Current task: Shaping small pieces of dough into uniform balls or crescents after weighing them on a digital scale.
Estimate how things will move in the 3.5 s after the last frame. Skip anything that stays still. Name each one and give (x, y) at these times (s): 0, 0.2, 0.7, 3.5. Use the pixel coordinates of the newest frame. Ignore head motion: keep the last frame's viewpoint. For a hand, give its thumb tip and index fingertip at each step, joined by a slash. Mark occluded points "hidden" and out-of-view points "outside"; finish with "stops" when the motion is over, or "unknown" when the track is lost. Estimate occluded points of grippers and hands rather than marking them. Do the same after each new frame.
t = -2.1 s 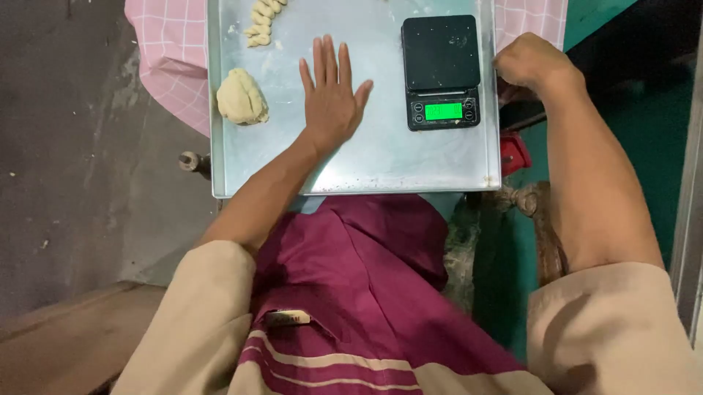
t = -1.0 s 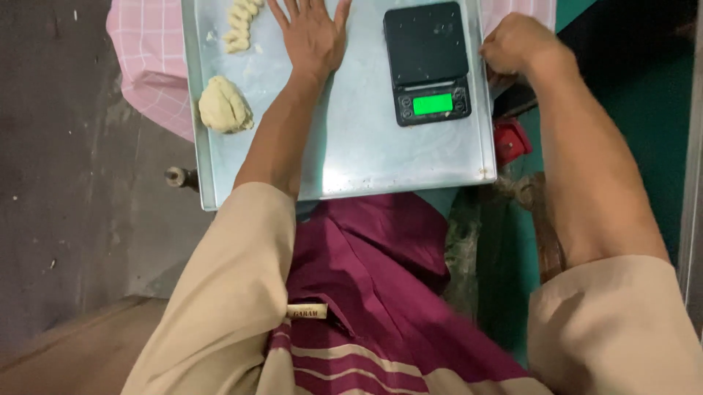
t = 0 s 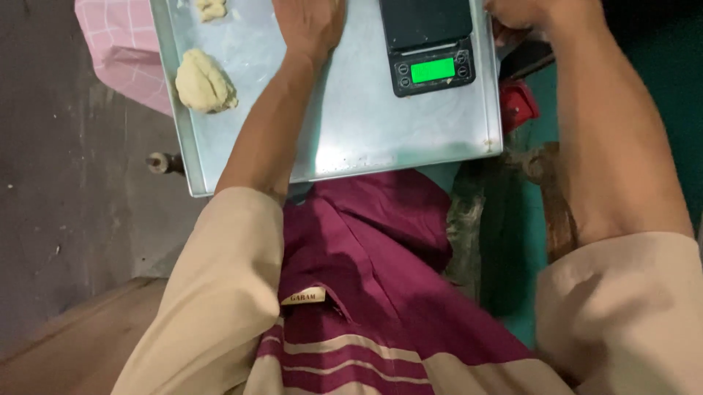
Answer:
left hand: outside/(323, 7) (385, 60)/(345, 3) (324, 88)/(324, 89) (348, 47)/(332, 4)
right hand: (489, 14)/(489, 27) (491, 7)/(484, 22) (489, 9)/(489, 27) (492, 29)/(498, 40)

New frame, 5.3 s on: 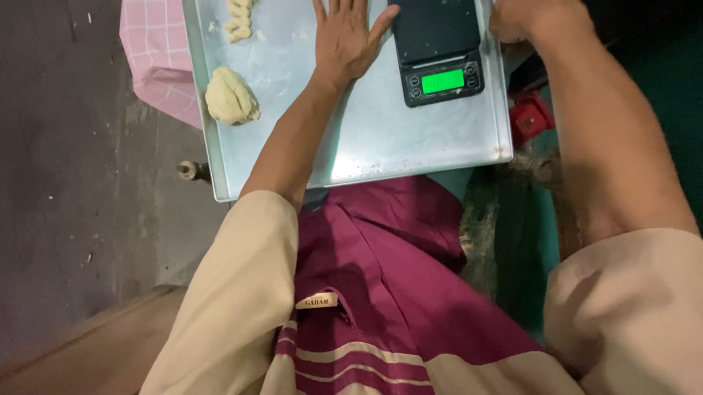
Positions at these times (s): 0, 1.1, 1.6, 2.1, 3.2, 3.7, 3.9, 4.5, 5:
thin dough strip: hidden hidden hidden hidden (316, 97) (311, 98) (309, 98) (303, 99) (307, 113)
left hand: (392, 14)/outside (370, 104)/(331, 63) (372, 35)/outside (329, 101)/(306, 60) (308, 102)/(307, 104) (305, 90)/(298, 56) (301, 106)/(298, 73) (308, 127)/(292, 86) (313, 143)/(306, 108)
right hand: (503, 24)/(506, 23) (502, 31)/(508, 28) (503, 24)/(511, 26) (290, 72)/(290, 26) (319, 97)/(317, 89) (305, 83)/(300, 51) (307, 98)/(307, 67) (308, 123)/(314, 87) (299, 144)/(317, 108)

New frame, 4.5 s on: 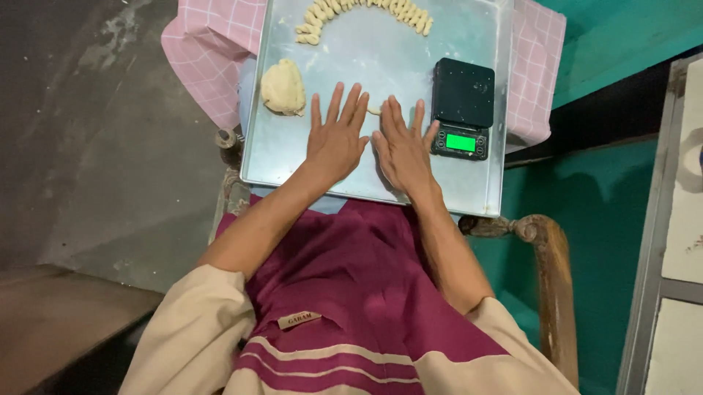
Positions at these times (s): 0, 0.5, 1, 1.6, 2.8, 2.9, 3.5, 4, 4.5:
thin dough strip: (373, 111) (370, 123) (372, 131) hidden hidden hidden (370, 98) (367, 99) (365, 105)
left hand: (367, 135)/(366, 96) (364, 151)/(365, 119) (356, 133)/(356, 128) (377, 112)/(378, 79) (373, 96)/(374, 67) (373, 107)/(372, 78) (374, 110)/(367, 76) (365, 123)/(357, 84) (368, 128)/(368, 90)
right hand: (376, 132)/(384, 104) (363, 147)/(377, 123) (380, 133)/(379, 126) (377, 110)/(380, 77) (380, 96)/(376, 68) (377, 104)/(376, 75) (373, 105)/(379, 78) (373, 107)/(383, 78) (369, 111)/(374, 85)

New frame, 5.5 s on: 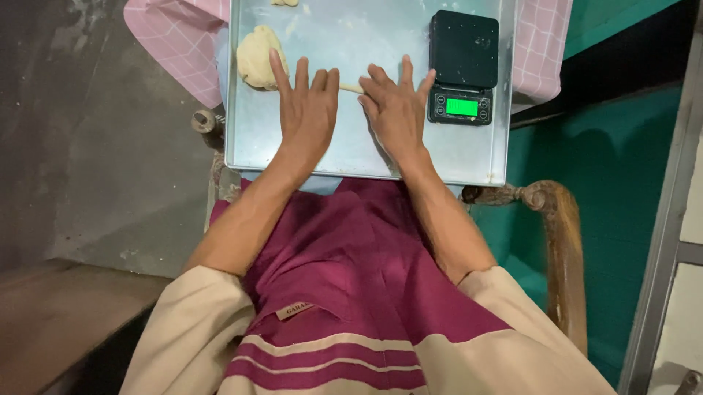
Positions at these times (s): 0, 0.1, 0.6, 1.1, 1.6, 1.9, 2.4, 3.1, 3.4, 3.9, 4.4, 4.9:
thin dough strip: (350, 88) (350, 85) (350, 73) (355, 77) (350, 85) (346, 89) (348, 92) (353, 87) (355, 84) (356, 88) (354, 94) (357, 99)
left hand: (315, 91)/(327, 88) (312, 77)/(322, 93) (368, 88)/(367, 47) (356, 94)/(352, 60) (345, 104)/(341, 73) (343, 116)/(339, 84) (312, 92)/(322, 103) (354, 96)/(355, 62) (355, 112)/(350, 76) (340, 106)/(346, 71) (355, 122)/(357, 92) (321, 96)/(333, 97)
right hand: (363, 96)/(363, 89) (362, 86)/(367, 92) (357, 74)/(366, 43) (353, 99)/(369, 67) (344, 102)/(352, 69) (347, 106)/(356, 71) (363, 93)/(364, 92) (353, 95)/(362, 60) (355, 101)/(367, 66) (362, 111)/(370, 73) (357, 116)/(366, 86) (371, 105)/(371, 98)

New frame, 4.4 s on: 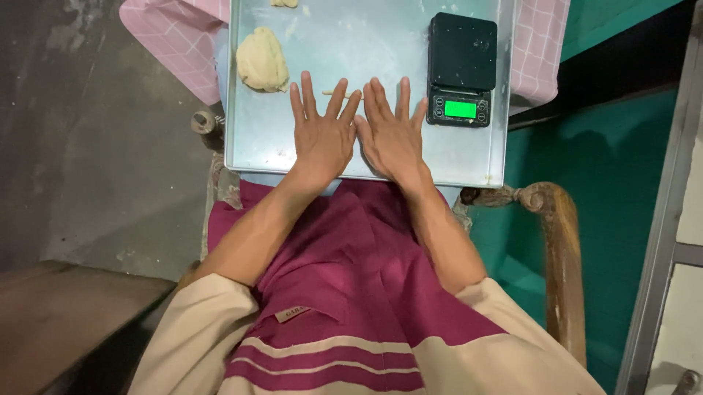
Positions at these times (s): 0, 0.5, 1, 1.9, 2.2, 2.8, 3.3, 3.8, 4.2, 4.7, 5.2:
thin dough strip: (354, 95) (357, 100) (365, 77) (362, 100) (356, 88) (354, 79) (352, 68) (351, 75) (351, 69) (350, 67) (355, 75)
left hand: (355, 123)/(357, 93) (321, 97)/(333, 98) (374, 89)/(380, 51) (359, 122)/(363, 90) (351, 111)/(353, 74) (351, 106)/(343, 68) (350, 93)/(351, 55) (350, 107)/(342, 66) (354, 98)/(356, 61) (355, 100)/(352, 62) (354, 108)/(351, 68)
right hand: (357, 117)/(366, 87) (371, 107)/(370, 100) (381, 88)/(376, 47) (364, 122)/(378, 86) (358, 127)/(367, 85) (358, 100)/(373, 64) (359, 105)/(359, 64) (363, 108)/(372, 70) (354, 107)/(360, 65) (356, 104)/(364, 63) (358, 111)/(368, 76)

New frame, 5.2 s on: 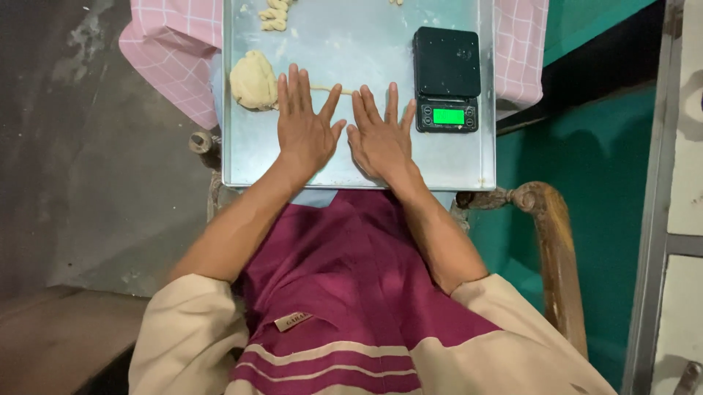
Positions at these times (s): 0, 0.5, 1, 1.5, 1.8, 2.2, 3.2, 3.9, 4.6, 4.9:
thin dough strip: (345, 92) (341, 95) (338, 97) (334, 101) (349, 88) (347, 101) (349, 92) (346, 98) (340, 105) (348, 106)
left hand: (346, 123)/(341, 86) (342, 120)/(341, 85) (338, 122)/(336, 86) (301, 101)/(311, 95) (321, 81)/(325, 87) (345, 101)/(353, 70) (343, 120)/(342, 89) (341, 120)/(340, 91) (318, 104)/(318, 101) (338, 110)/(340, 98)
right hand: (349, 126)/(357, 92) (342, 122)/(343, 86) (343, 130)/(349, 96) (349, 114)/(346, 103) (365, 94)/(368, 94) (351, 105)/(360, 70) (349, 126)/(366, 99) (338, 115)/(358, 91) (350, 134)/(365, 110) (392, 120)/(395, 99)

